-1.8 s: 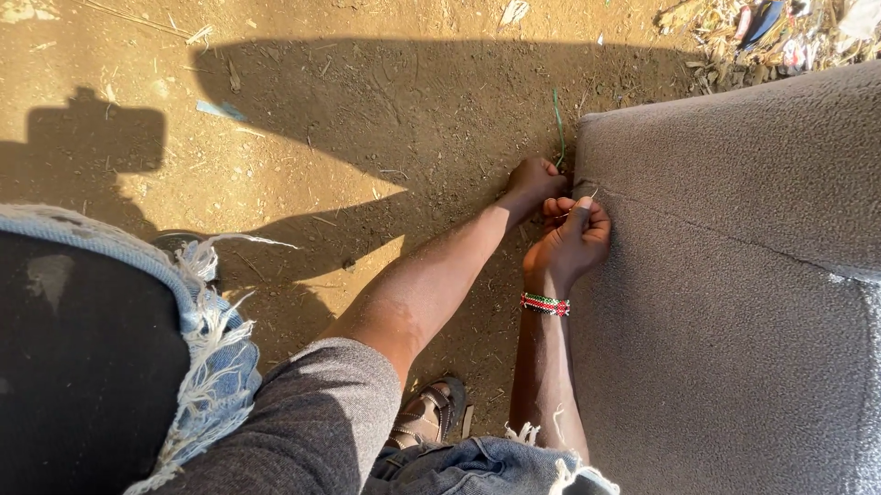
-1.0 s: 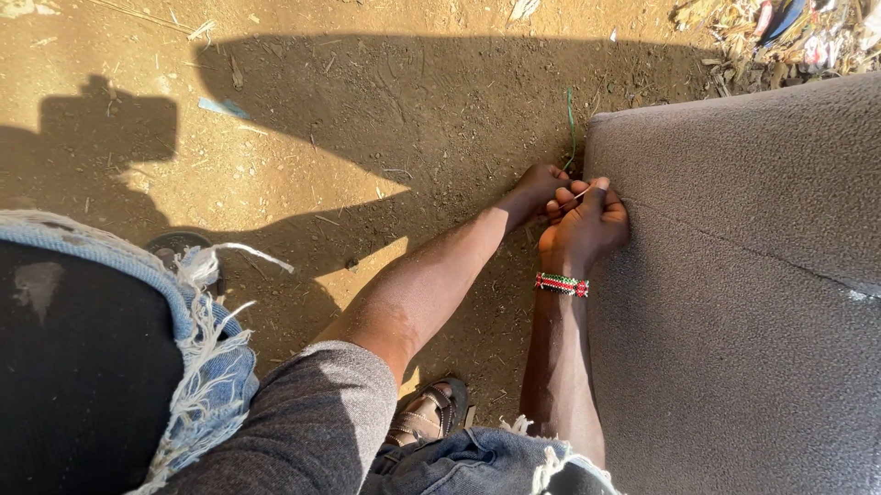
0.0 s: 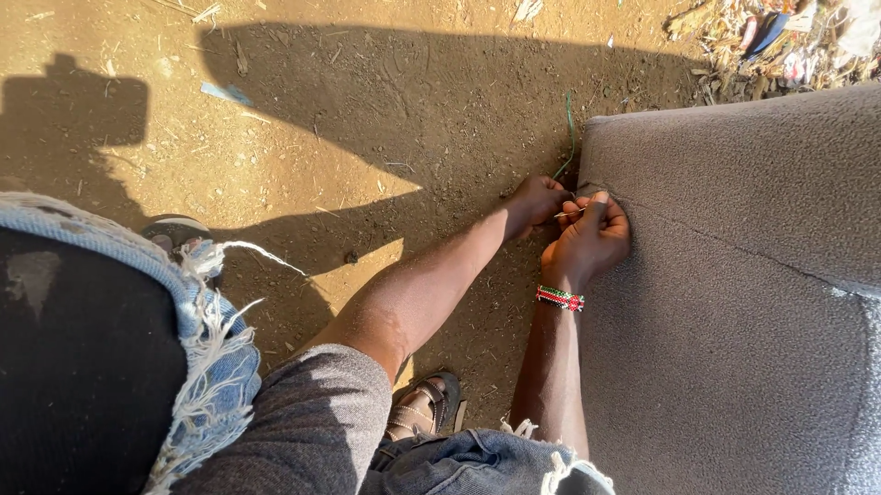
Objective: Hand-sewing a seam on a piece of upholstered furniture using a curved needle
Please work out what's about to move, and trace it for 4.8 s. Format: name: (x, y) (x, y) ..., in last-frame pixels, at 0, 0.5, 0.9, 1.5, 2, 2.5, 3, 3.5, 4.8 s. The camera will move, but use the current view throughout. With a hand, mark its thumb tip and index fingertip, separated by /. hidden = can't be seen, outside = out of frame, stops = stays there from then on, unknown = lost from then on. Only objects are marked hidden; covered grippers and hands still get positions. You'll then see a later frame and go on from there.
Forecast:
curved metal needle: (581, 209) (582, 204) (578, 198) (571, 178) (558, 144) (582, 222) (584, 213) (597, 206) (552, 210)
dark sewing thread: (580, 188) hidden hidden hidden (583, 178) (557, 229) (569, 199) (577, 197) hidden
left hand: (571, 195)/(566, 198) (568, 199)/(570, 205) (571, 197)/(571, 204) (561, 180)/(556, 185) (544, 150)/(534, 156) (581, 178)/(572, 191) (581, 182)/(566, 197) (577, 191)/(568, 198) (574, 200)/(563, 202)
right hand: (604, 196)/(602, 199) (590, 193)/(587, 194) (600, 190)/(584, 189) (607, 224)/(608, 219) (619, 212)/(636, 198) (600, 245)/(576, 253) (601, 234)/(584, 232) (583, 220)/(582, 223) unknown

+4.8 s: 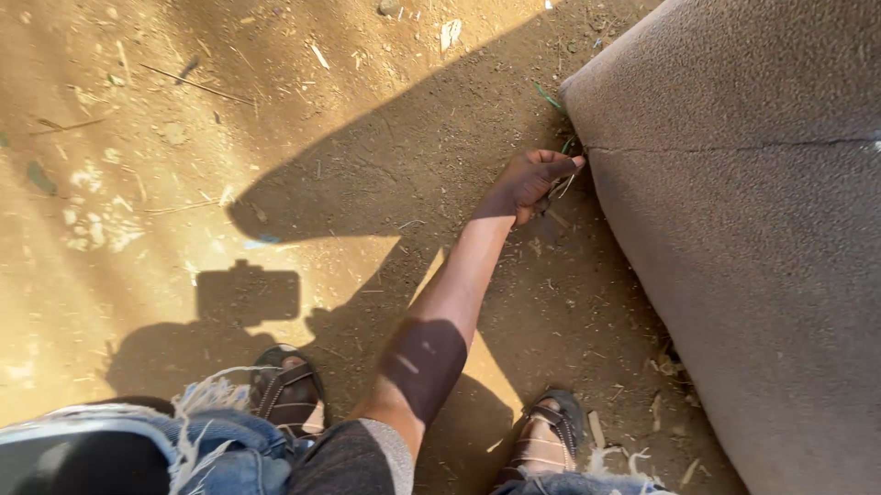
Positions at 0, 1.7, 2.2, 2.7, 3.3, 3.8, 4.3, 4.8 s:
curved metal needle: (567, 183) (568, 174) (582, 173) (585, 180) (589, 164) (588, 162) (587, 161) (580, 151)
left hand: (583, 162)/(576, 169) (587, 154)/(577, 155) (592, 163)/(587, 167) (585, 161)/(576, 170) (571, 148)/(559, 155) stops

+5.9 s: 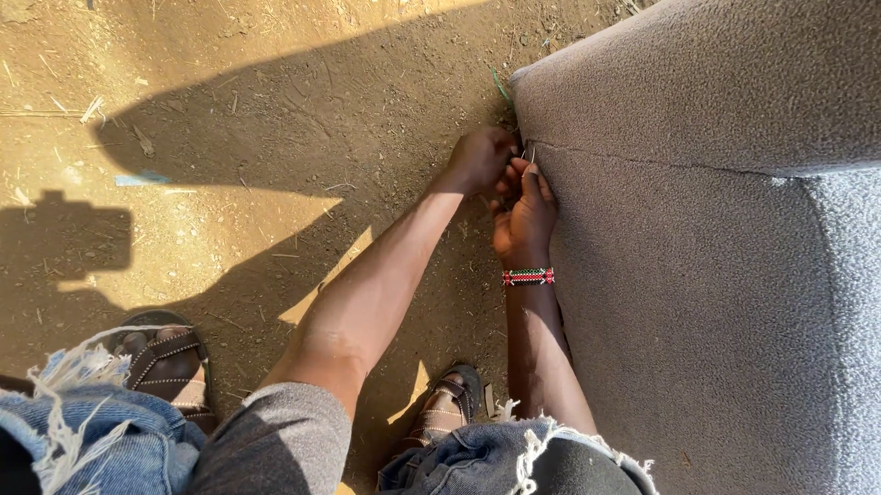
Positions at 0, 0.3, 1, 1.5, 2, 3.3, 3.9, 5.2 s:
curved metal needle: (533, 155) (521, 160) (513, 127) (518, 243) (507, 230) (650, 377) (764, 478) (707, 350)
dark sewing thread: hidden hidden hidden (498, 194) hidden (564, 252) (497, 264) (559, 233)
left hand: (516, 158)/(524, 154) (506, 163)/(502, 162) (505, 121)/(507, 126) (516, 141)/(523, 157) (496, 142)/(491, 142) (516, 144)/(523, 147) (514, 137)/(519, 142) (564, 160)/(535, 166)
right hand: (532, 162)/(516, 163) (530, 175)/(525, 166) (523, 142)/(523, 112) (527, 206)/(502, 218) (519, 185)/(497, 199) (704, 388)/(679, 348) outside (768, 398)/(744, 370)

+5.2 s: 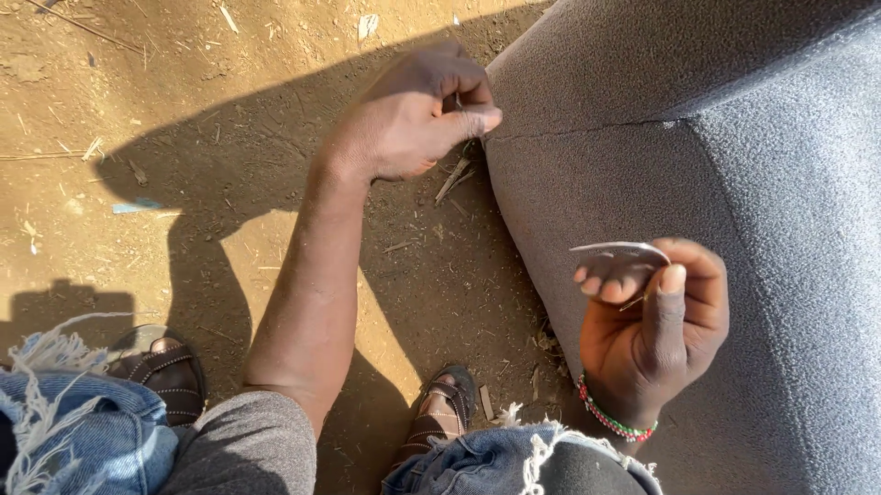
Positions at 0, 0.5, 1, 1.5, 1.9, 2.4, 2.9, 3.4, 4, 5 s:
curved metal needle: (622, 245) (551, 155) (505, 96) (455, 62) (435, 72) (441, 128) (446, 143) (489, 159) (391, 69) hidden
dark sewing thread: (493, 172) (493, 161) (494, 151) (494, 119) (485, 130) (437, 149) (508, 183) (515, 156) (503, 128) (470, 115)
left hand: (495, 119)/(471, 126) (550, 177)/(528, 174) (496, 115)/(476, 119) (460, 101)/(444, 81) (441, 96)/(429, 87) (427, 115)/(434, 113) (459, 147)/(461, 154) (502, 165)/(502, 178) (433, 51)/(459, 99) (453, 113)/(459, 147)
right hand: (672, 271)/(656, 257) (566, 157)/(566, 154) (513, 171)/(538, 141) (559, 162)/(558, 184) (519, 177)/(511, 208) (538, 179)/(531, 180) (567, 220)/(557, 216) (516, 178)/(511, 183) (538, 197)/(525, 205) (517, 167)/(515, 175)

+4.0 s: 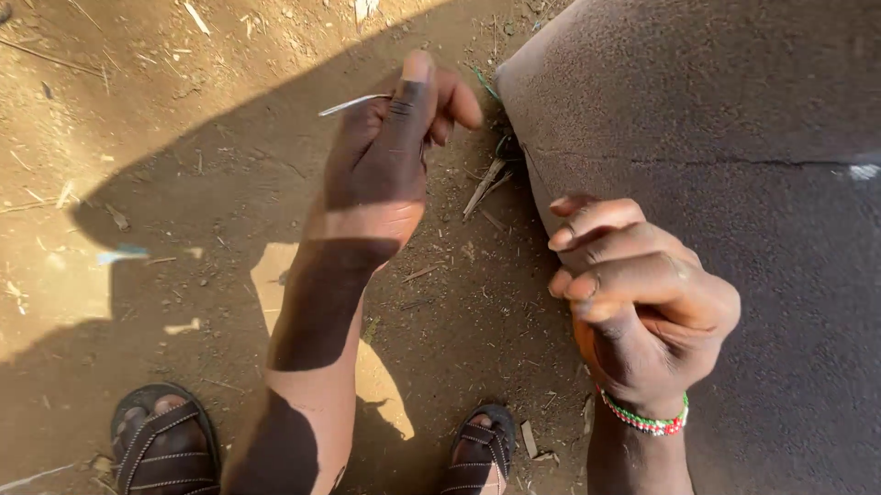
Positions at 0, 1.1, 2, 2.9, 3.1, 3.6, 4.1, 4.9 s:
curved metal needle: (355, 100) hidden (469, 261) (423, 283) stops
dark sewing thread: (540, 179) (494, 134) (545, 214) (512, 301) (510, 300) stops
left hand: (415, 67)/(471, 125) (469, 132)/(483, 172) (520, 205)/(511, 225) (513, 265)/(497, 282) (512, 267)/(498, 285) (509, 265)/(498, 282) (511, 266)/(508, 280) (511, 262)/(507, 274)
right hand: (600, 305)/(577, 299) (565, 213)/(563, 222) (564, 230)/(574, 240) (517, 332)/(541, 338) (515, 327)/(537, 334) (515, 325)/(535, 335) stops

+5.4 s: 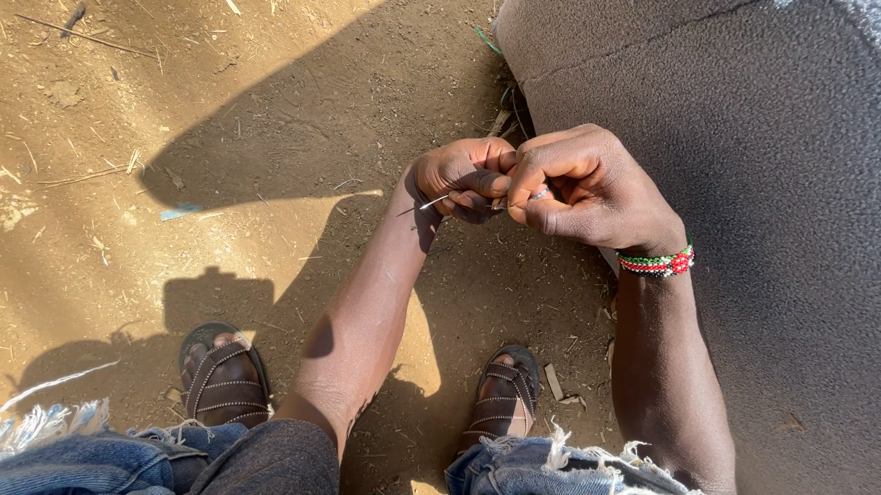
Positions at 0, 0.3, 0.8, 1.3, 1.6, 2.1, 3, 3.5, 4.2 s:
curved metal needle: (432, 202) (433, 203) (440, 189) (443, 185) (516, 144) (515, 128) (518, 104) (520, 98) (529, 94)
dark sewing thread: (502, 206) (501, 205) (512, 165) (514, 146) (528, 118) (519, 132) (516, 128) (513, 128) hidden
left hand: (510, 188)/(508, 200) (510, 190)/(506, 201) (515, 150)/(509, 165) (516, 141)/(519, 146) (522, 114)/(522, 129) (518, 113)/(520, 114) (514, 98)/(518, 100) (519, 102)/(524, 107) (525, 109)/(532, 116)
right hand: (500, 212)/(523, 220) (498, 210)/(517, 218) (515, 169)/(515, 161) (513, 156)/(515, 145) (536, 149)/(538, 152) (530, 147)/(537, 124) (514, 134)/(510, 140) (510, 133)/(506, 141) (521, 144)/(512, 140)

